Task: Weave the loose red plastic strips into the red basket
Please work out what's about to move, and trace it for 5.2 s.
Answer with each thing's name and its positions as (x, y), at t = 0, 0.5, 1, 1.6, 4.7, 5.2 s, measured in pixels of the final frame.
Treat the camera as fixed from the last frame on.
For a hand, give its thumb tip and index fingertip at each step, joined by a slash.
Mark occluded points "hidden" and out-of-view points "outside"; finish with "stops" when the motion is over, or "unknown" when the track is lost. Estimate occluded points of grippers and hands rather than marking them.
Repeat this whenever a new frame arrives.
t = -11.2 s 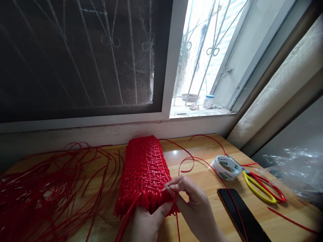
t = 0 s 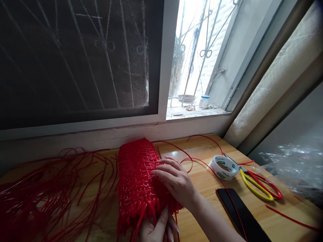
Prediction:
right hand: (161, 175)/(152, 174) (169, 185)/(164, 185) (168, 189)/(158, 194) (168, 188)/(158, 188) (166, 180)/(165, 185) (165, 183)/(159, 180)

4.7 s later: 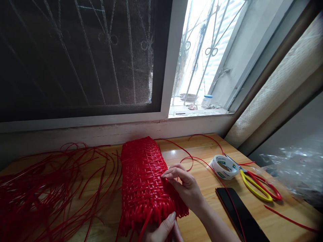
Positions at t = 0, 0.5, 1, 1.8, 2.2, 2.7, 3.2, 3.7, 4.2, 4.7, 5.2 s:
red woven basket: hidden hidden (145, 183) (146, 184) (143, 181) (144, 198) (135, 206) (150, 173) (144, 175) (155, 183) (155, 180)
red plastic strips being woven: hidden hidden hidden outside outside outside outside (125, 239) outside outside (161, 241)
right hand: (167, 177)/(167, 182) (167, 180)/(161, 177) (170, 187)/(157, 180) (165, 235)/(165, 241) outside outside outside (164, 188)/(160, 184) (164, 199)/(165, 181) (175, 216)/(171, 192) (167, 199)/(155, 179)

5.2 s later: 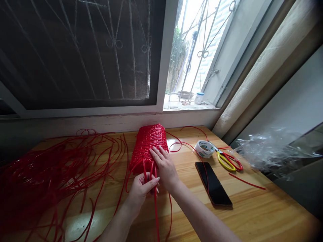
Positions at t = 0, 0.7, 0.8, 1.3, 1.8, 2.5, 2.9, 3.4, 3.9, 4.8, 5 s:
red woven basket: (150, 148) (149, 148) (150, 149) (148, 150) (150, 151) (154, 153) (155, 153) (148, 149) (151, 156) (151, 149) (151, 150)
red plastic strips being woven: (152, 175) (154, 178) (154, 180) (156, 186) (154, 185) (168, 177) (169, 177) (156, 180) (155, 181) (149, 168) (147, 171)
left hand: (161, 177)/(156, 184) (163, 184)/(161, 186) (162, 185)/(164, 186) (167, 199)/(172, 202) (165, 202)/(167, 193) (170, 189)/(174, 184) (171, 172)/(175, 182) (149, 153)/(153, 148) (163, 192)/(171, 200) (143, 154)/(146, 147) (140, 156)/(143, 150)
right hand: (158, 162)/(150, 150) (159, 158)/(150, 149) (161, 159)/(151, 149) (161, 160)/(152, 150) (168, 172)/(163, 170) (165, 178)/(166, 185) (169, 178)/(169, 189) (158, 201)/(156, 203) (156, 193)/(152, 204) (161, 171)/(158, 168) (163, 181)/(165, 173)

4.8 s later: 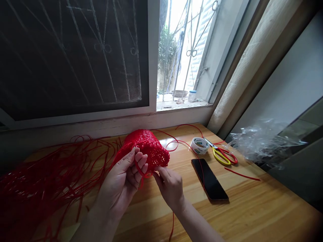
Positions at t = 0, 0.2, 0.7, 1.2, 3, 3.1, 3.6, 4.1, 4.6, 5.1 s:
red woven basket: (143, 151) (143, 151) (137, 161) (134, 161) (146, 141) (152, 142) (142, 141) (143, 147) (144, 154) (143, 152)
red plastic strips being woven: (140, 169) (138, 173) (133, 177) (127, 191) (142, 175) (144, 172) hidden hidden hidden hidden
left hand: (133, 156)/(135, 149) (131, 159)/(133, 152) (139, 187)/(140, 188) (130, 204)/(134, 210) (145, 181)/(149, 188) (146, 177)/(147, 179) (159, 165)/(155, 155) unknown
right hand: (155, 171)/(153, 169) (158, 181)/(160, 173) (147, 173)/(147, 172) (151, 173)/(149, 172) (163, 150)/(165, 141) (168, 150)/(171, 139) (157, 147)/(152, 142) (138, 152)/(136, 139) (149, 146)/(138, 139) (155, 151)/(145, 145)

